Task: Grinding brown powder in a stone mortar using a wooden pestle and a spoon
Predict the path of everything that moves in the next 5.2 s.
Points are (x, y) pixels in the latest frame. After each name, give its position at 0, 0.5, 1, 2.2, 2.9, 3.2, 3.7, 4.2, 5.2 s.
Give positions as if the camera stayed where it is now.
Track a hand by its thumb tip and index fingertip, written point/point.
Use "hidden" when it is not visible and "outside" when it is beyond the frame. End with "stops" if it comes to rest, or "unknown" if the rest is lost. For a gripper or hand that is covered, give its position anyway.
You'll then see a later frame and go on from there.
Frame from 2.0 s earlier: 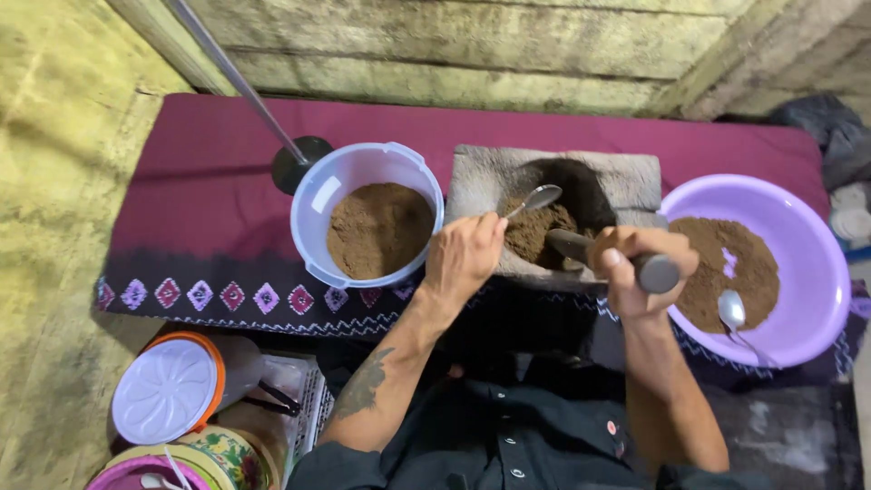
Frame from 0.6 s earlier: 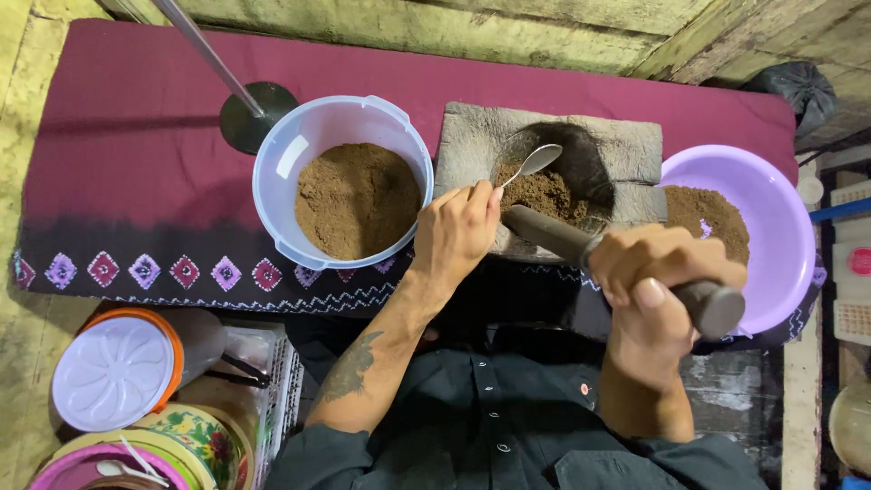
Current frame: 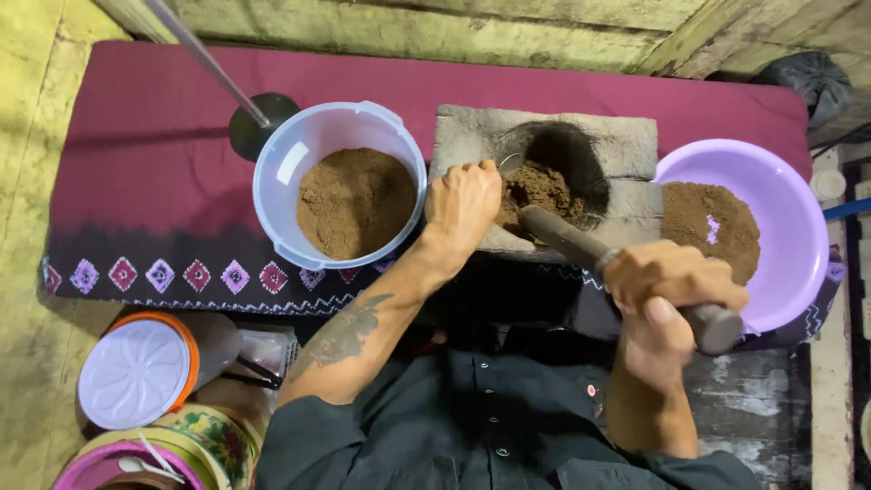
dark wooden pestle: (610, 265) (670, 263) (609, 227) (562, 242) (685, 257) (686, 251) (601, 239) (591, 242) (588, 246)
metal spoon: (502, 167) (538, 196) (525, 165) (514, 170) (524, 190) (537, 201) (521, 166) stops
left hand: (479, 172)/(479, 186) (510, 193)/(512, 195) (494, 195)/(480, 213) (494, 192)/(481, 209) (498, 179)/(496, 191) (509, 199)/(508, 205) (496, 190)/(475, 210) stops
right hand: (647, 302)/(650, 319) (732, 298)/(718, 314) (627, 230)/(637, 253) (565, 251)/(577, 275) (729, 291)/(716, 305) (732, 269)/(729, 295) (607, 254)/(612, 274) (588, 248)/(600, 272) (592, 265)/(604, 293)

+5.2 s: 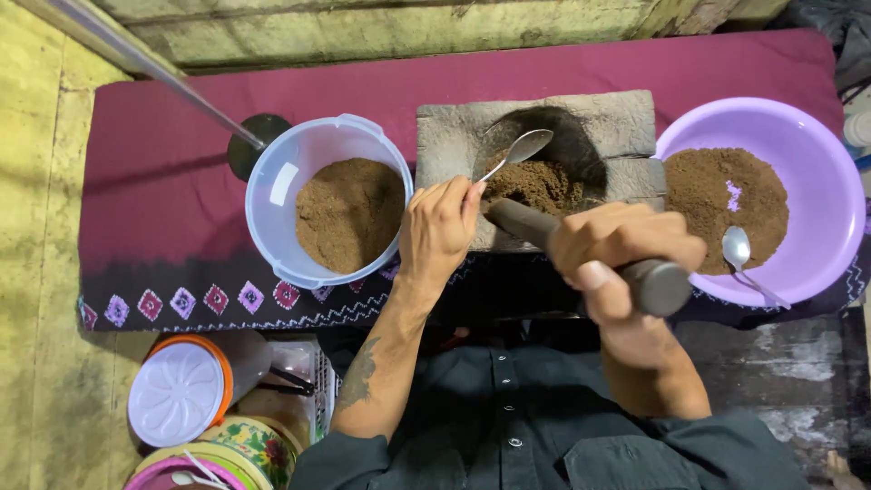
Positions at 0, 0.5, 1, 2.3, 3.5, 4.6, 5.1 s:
dark wooden pestle: (569, 242) (610, 244) (662, 246) (552, 244) (516, 234) (443, 243) (442, 236)
metal spoon: (504, 162) (489, 158) (533, 180) (509, 170) hidden (562, 142) (589, 179)
left hand: (481, 186)/(466, 204) (478, 177)/(469, 189) (503, 170)/(503, 191) (491, 196)/(473, 217) (499, 196)/(502, 188) (444, 250)/(437, 273) (438, 235)/(432, 263)
right hand: (564, 267)/(585, 292) (630, 267)/(658, 282) (690, 277)/(704, 295) (540, 267)/(556, 288) (528, 184)/(515, 178) (613, 152)/(603, 145) (629, 193)/(633, 184)

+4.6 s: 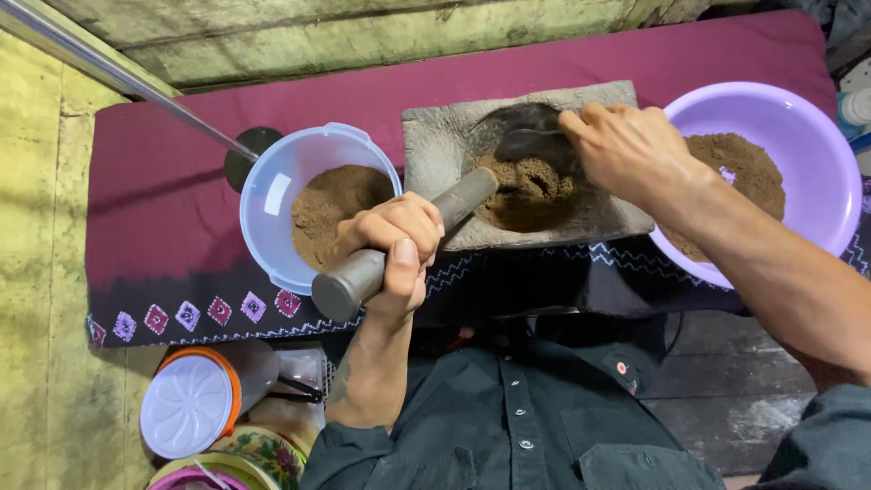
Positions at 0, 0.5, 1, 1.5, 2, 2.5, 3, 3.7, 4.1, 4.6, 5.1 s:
dark wooden pestle: (415, 234) (419, 229) (437, 214) (471, 209) (422, 230) (482, 207) (436, 245) (463, 224) (439, 240) (469, 221) (419, 260)
metal spoon: (544, 133) (572, 168) (546, 174) (563, 161) (554, 197) (572, 155) hidden hidden (549, 194) (544, 140) (514, 211)
left hand: (413, 240)/(412, 264) (413, 228)/(411, 256) (444, 194)/(434, 228) (489, 203)/(471, 234) (420, 244)/(410, 272) (510, 208)/(491, 230) (438, 263)/(423, 290) (476, 219)/(461, 254) (436, 258)/(428, 287) (484, 214)/(468, 246) (408, 286)/(402, 301)
right hand: (594, 140)/(585, 133) (612, 180)/(615, 170) (554, 187)/(572, 177) (586, 183)/(598, 184) (563, 184)/(583, 191) (605, 178)/(609, 173) (549, 169)/(551, 170) (560, 179)/(569, 188) (558, 198)/(576, 194) (572, 157)/(575, 159) (543, 211)/(534, 198)

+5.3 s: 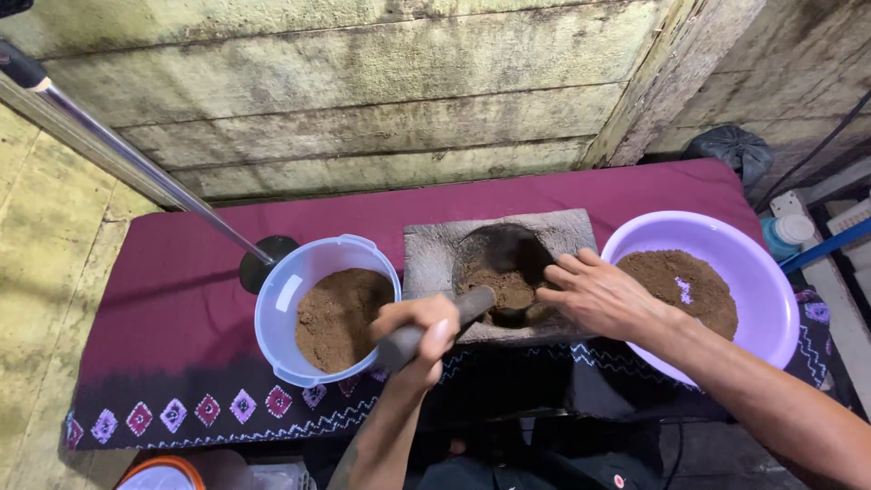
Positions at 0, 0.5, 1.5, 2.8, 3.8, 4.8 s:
dark wooden pestle: (442, 321) (458, 318) (461, 316) (430, 312) (424, 319) (419, 316)
metal spoon: (531, 306) (525, 268) (521, 258) (508, 278) (528, 301) (513, 279)
left hand: (450, 320)/(442, 344) (472, 308)/(459, 340) (481, 311)/(469, 336) (434, 317)/(427, 346) (429, 310)/(424, 343) (423, 316)/(415, 348)
right hand: (555, 303)/(548, 296) (553, 277)/(553, 272) (543, 271)/(542, 262) (526, 270)/(527, 271) (535, 292)/(551, 299) (551, 271)/(548, 271)

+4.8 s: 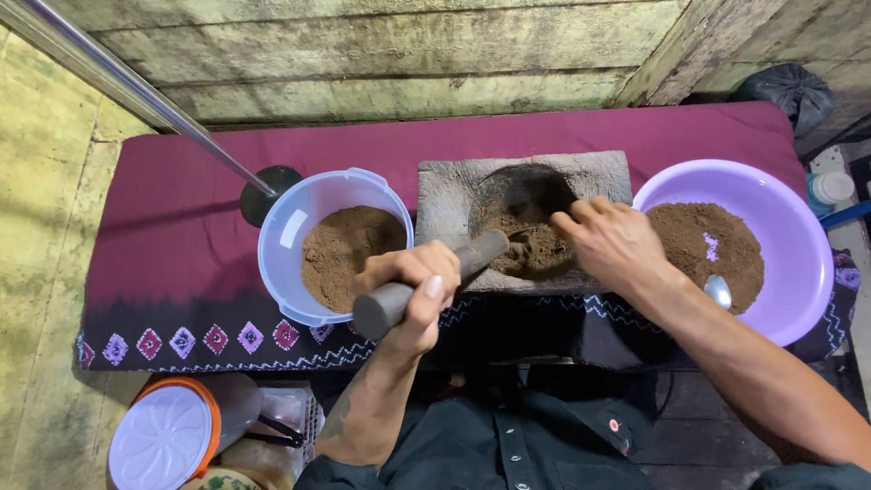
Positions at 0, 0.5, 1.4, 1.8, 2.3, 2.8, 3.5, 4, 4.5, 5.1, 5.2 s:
dark wooden pestle: (440, 275) (474, 249) (482, 246) (449, 269) (462, 241) (460, 250) (447, 274) (483, 249) (446, 267) (482, 258) (467, 257)
metal spoon: (533, 231) (544, 233) (552, 212) (530, 228) (553, 261) (560, 205) (572, 227) (581, 245) (550, 221) (539, 244) (538, 248)
left hand: (445, 276)/(433, 309) (492, 230)/(481, 260) (502, 234)/(492, 256) (448, 271)/(434, 305) (477, 220)/(464, 253) (477, 244)/(465, 268) (464, 272)/(449, 307) (516, 239)/(503, 260) (455, 271)/(443, 305) (504, 250)/(492, 274) (487, 249)/(471, 274)
right hand: (576, 225)/(572, 225) (570, 231)/(571, 242) (577, 218)/(579, 227) (564, 226)/(561, 225) (563, 251)/(574, 252) (582, 219)/(595, 221) (540, 239)/(558, 241) (610, 248)/(618, 252) (571, 226)/(567, 232) (569, 233)/(578, 249) (558, 236)/(575, 246)

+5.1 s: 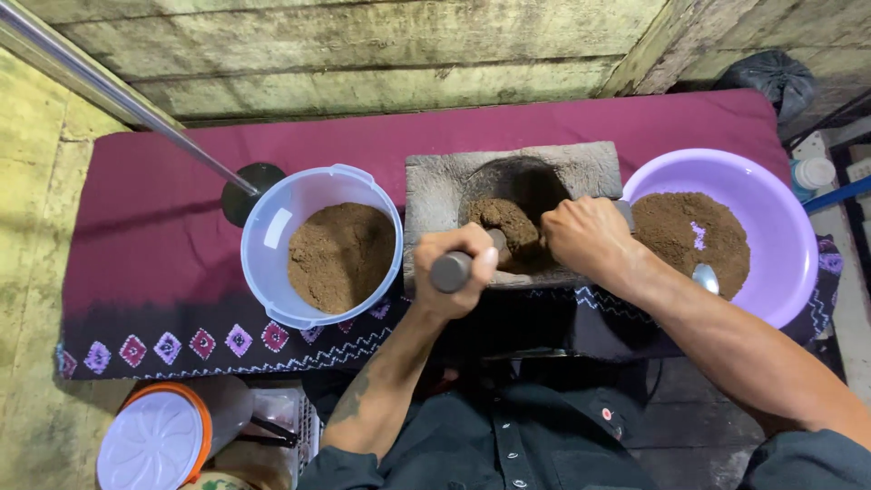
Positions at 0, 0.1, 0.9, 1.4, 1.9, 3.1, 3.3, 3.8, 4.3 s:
dark wooden pestle: (472, 257) (457, 257) (474, 245) (431, 252) (457, 240) (449, 243) (438, 259) (475, 254) (456, 269)
metal spoon: (530, 239) (528, 242) (556, 196) (519, 226) (556, 247) (528, 207) (521, 216) (545, 203) (534, 224)
left hand: (495, 249)/(483, 274) (478, 249)/(462, 275) (496, 233)/(481, 262) (429, 259)/(423, 293) (475, 228)/(463, 256) (458, 224)/(441, 255) (453, 247)/(435, 287) (503, 250)/(486, 278) (475, 261)/(456, 292)
right hand: (559, 227)/(568, 243) (548, 230)/(565, 240) (588, 211)/(592, 217) (542, 227)/(546, 226) (583, 254)/(596, 252) (544, 218)/(552, 213) (536, 221)/(541, 226) (567, 217)/(569, 210) (544, 239)/(553, 231)

